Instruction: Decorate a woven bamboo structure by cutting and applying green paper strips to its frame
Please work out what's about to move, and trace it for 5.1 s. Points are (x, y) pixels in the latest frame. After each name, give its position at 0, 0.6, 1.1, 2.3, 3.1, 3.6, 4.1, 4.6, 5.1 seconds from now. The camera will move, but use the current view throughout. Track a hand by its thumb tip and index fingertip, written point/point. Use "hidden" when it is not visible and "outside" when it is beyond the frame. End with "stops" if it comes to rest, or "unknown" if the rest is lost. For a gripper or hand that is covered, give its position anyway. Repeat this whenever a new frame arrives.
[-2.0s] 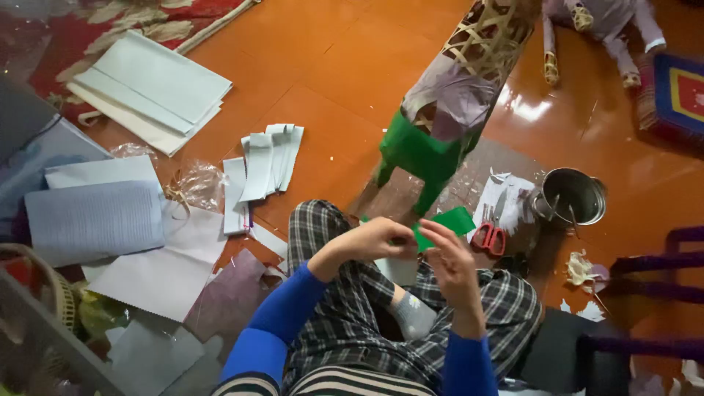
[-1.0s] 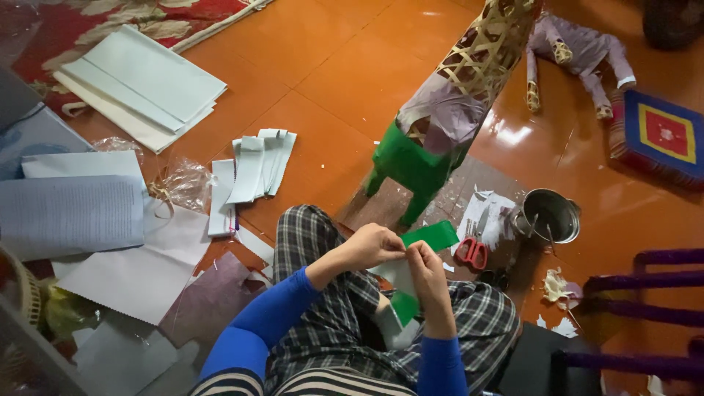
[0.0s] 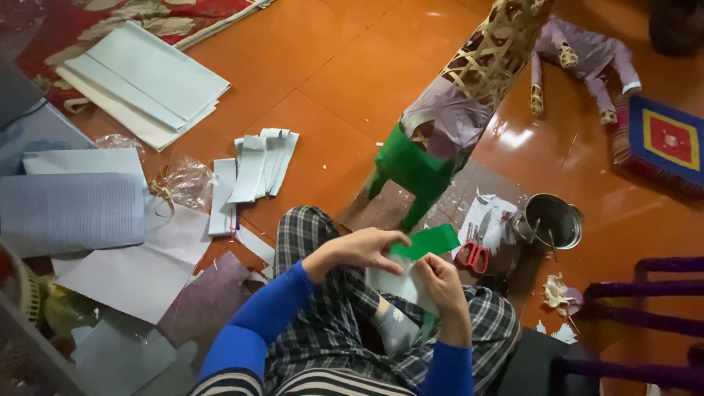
green paper strip with white back: (389, 279) (366, 271) (405, 259) (432, 260) (430, 258) (431, 250) (426, 245) (424, 249) (424, 252)
green paper strip with white back: (422, 295) (448, 285) (442, 255) (438, 270) stops
left hand: (402, 271)/(409, 246) (389, 255)/(385, 257) (418, 232)/(417, 234) (409, 262)/(411, 257) (407, 255)/(406, 254) (405, 251)/(407, 255) (407, 251)/(407, 255) (411, 252)/(409, 249) (403, 259)/(406, 253)
right hand: (418, 259)/(416, 273) (461, 254)/(455, 263) (455, 259)/(450, 233) (521, 254)/(540, 255) (530, 264)/(556, 266) (527, 261)/(559, 272) (559, 246)/(564, 242) (529, 245)/(542, 247) (540, 244)/(545, 245)

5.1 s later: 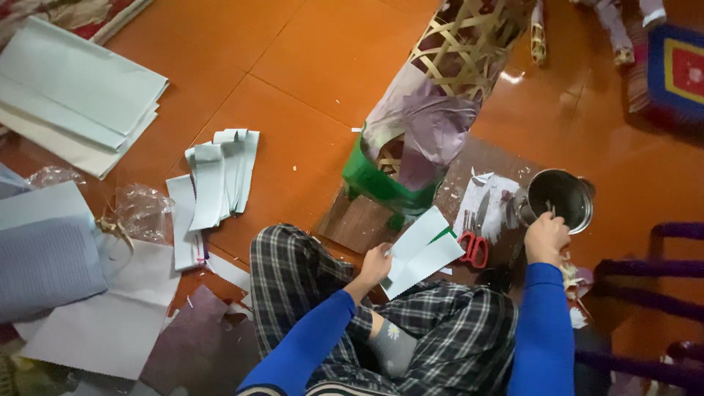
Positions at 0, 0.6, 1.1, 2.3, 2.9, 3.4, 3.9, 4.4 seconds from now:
green paper strip with white back: (415, 241) (421, 232) (423, 234) (411, 228) (412, 223) (401, 228) stops
thin glue applicator stick: (549, 212) (529, 215) (518, 219) (412, 247) (418, 283) (415, 208) (419, 219) (524, 195)
left hand: (391, 253)/(395, 244) (401, 250)/(400, 242) (408, 251)/(409, 244) (399, 247)/(400, 248) (398, 242)/(404, 244) (391, 249)/(394, 251) (389, 252)/(388, 246) (384, 256)/(401, 252)
right hand: (545, 218)/(550, 218) (519, 232)/(531, 222) (516, 232)/(504, 224) (419, 288)/(423, 274) (424, 329)/(426, 318) (415, 244)/(416, 227) (417, 260)/(421, 241) (506, 227)/(515, 219)

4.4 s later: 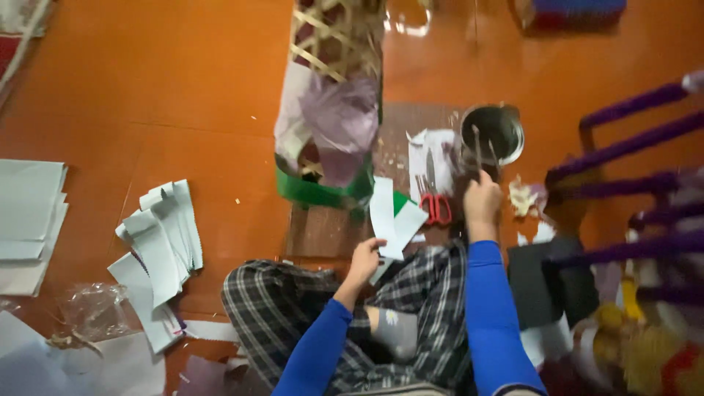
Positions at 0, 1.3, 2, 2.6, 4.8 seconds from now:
green paper strip with white back: (384, 217) (350, 230) (338, 171) (341, 165) (327, 173)
thin glue applicator stick: (477, 148) (496, 160) stops
left hand: (376, 252)/(390, 241) (291, 247)/(288, 241) (261, 144)/(272, 147) (272, 138)/(282, 149) (347, 246)/(344, 235)
right hand: (473, 182)/(478, 171) (410, 218)/(407, 219) (403, 165)/(398, 181) (389, 157)/(379, 171) (388, 257)/(391, 252)

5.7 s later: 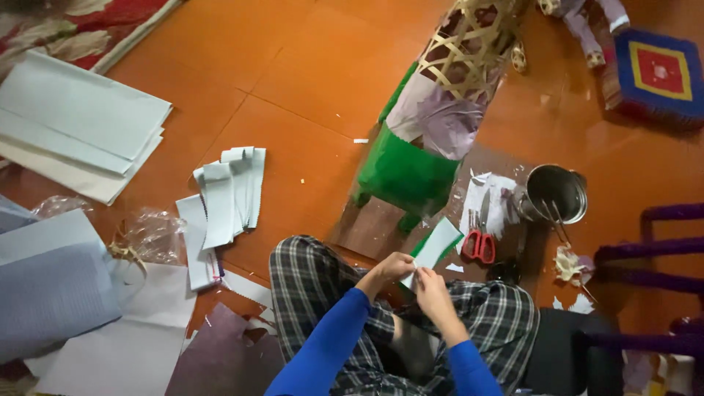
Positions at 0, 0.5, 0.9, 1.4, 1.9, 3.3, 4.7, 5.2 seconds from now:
green paper strip with white back: (431, 251) (428, 247) (426, 247) (424, 238) (427, 229) (421, 225) (427, 230) (434, 229)
thin glue applicator stick: (549, 216) (548, 201) (555, 199) (517, 207) (505, 189) (453, 235) (474, 216) (542, 205)
left hand: (424, 264)/(417, 265) (411, 259)/(422, 252) (417, 261)/(414, 251) (410, 249)/(416, 242) (416, 244)/(417, 236) (413, 242)/(412, 244) (407, 257)/(420, 251) (418, 255)/(427, 248)
right hand: (416, 277)/(418, 267) (535, 217)/(548, 215) (561, 224)/(559, 220) (516, 224)/(513, 219) (500, 227)/(501, 219) (462, 277)/(462, 258) (480, 237)/(485, 223) (473, 245)/(480, 226)

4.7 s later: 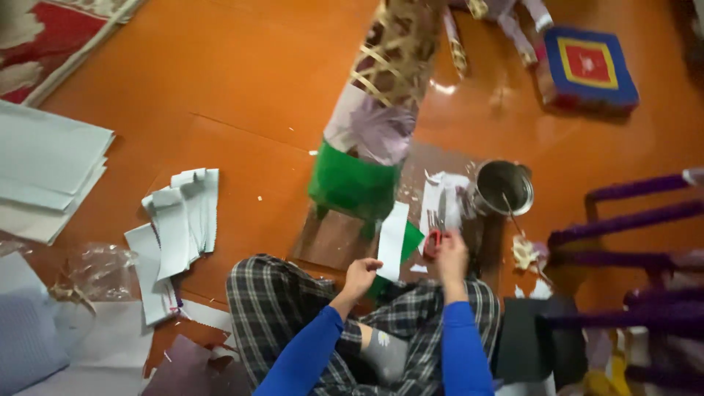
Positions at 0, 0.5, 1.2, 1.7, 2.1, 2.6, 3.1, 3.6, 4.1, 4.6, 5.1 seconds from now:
green paper strip with white back: (393, 240) (393, 242) (367, 241) (358, 138) (359, 135) (362, 134) (362, 140) (354, 145) (355, 150) stops
green paper strip with white back: (409, 242) (409, 242) (409, 242) (409, 242) (409, 242) (409, 242) (409, 242) (409, 242) (409, 242) (409, 242) (378, 247)
thin glue applicator stick: (437, 221) (496, 202) stops
left hand: (375, 270)/(387, 262) (383, 267)/(390, 259) (304, 240)/(304, 233) (277, 127)/(272, 95) (279, 136)/(292, 110) (286, 138)/(297, 115) (304, 139)/(315, 113) (312, 145)/(320, 124) (309, 146)/(317, 131) (290, 152)/(290, 134) (342, 263)/(337, 261)
right hand: (443, 241)/(447, 227) (436, 251)/(441, 231) (419, 235)/(416, 234) (426, 167)/(412, 190) (420, 169)/(412, 199) (419, 169)/(414, 197) (407, 176)/(399, 193) (390, 165)/(393, 157) (380, 178)/(385, 156) (385, 193)/(397, 167) (350, 286)/(348, 268)

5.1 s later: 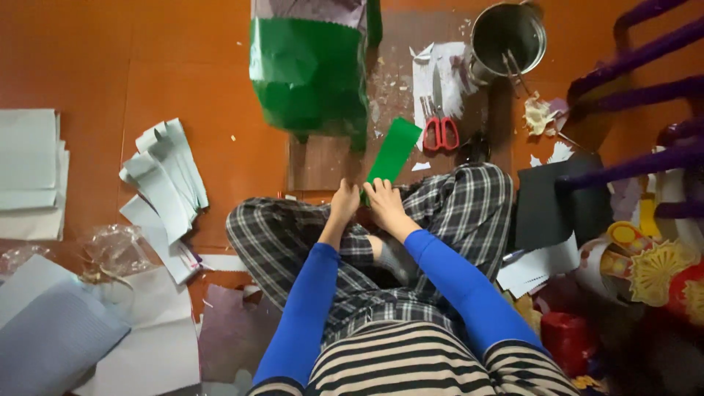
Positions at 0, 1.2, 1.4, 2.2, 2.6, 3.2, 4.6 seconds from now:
green paper strip with white back: (392, 157) (407, 157) (409, 161) (406, 163) (407, 163) (403, 163) (399, 155)
thin glue applicator stick: (508, 68) (504, 72) (499, 78) (500, 123) (423, 148) (415, 137) (410, 136)
left hand: (358, 182)/(352, 181) (378, 177)/(380, 178) (391, 181)/(381, 180) (400, 177)/(392, 166) (399, 179)/(395, 170) (397, 190)/(394, 178) (397, 176)/(396, 171)
right hand: (372, 203)/(365, 187) (507, 99)/(511, 91) (497, 108)/(503, 95) (502, 152)/(501, 144) (447, 183)/(441, 171) (435, 172)/(426, 157) (425, 169)/(418, 155)

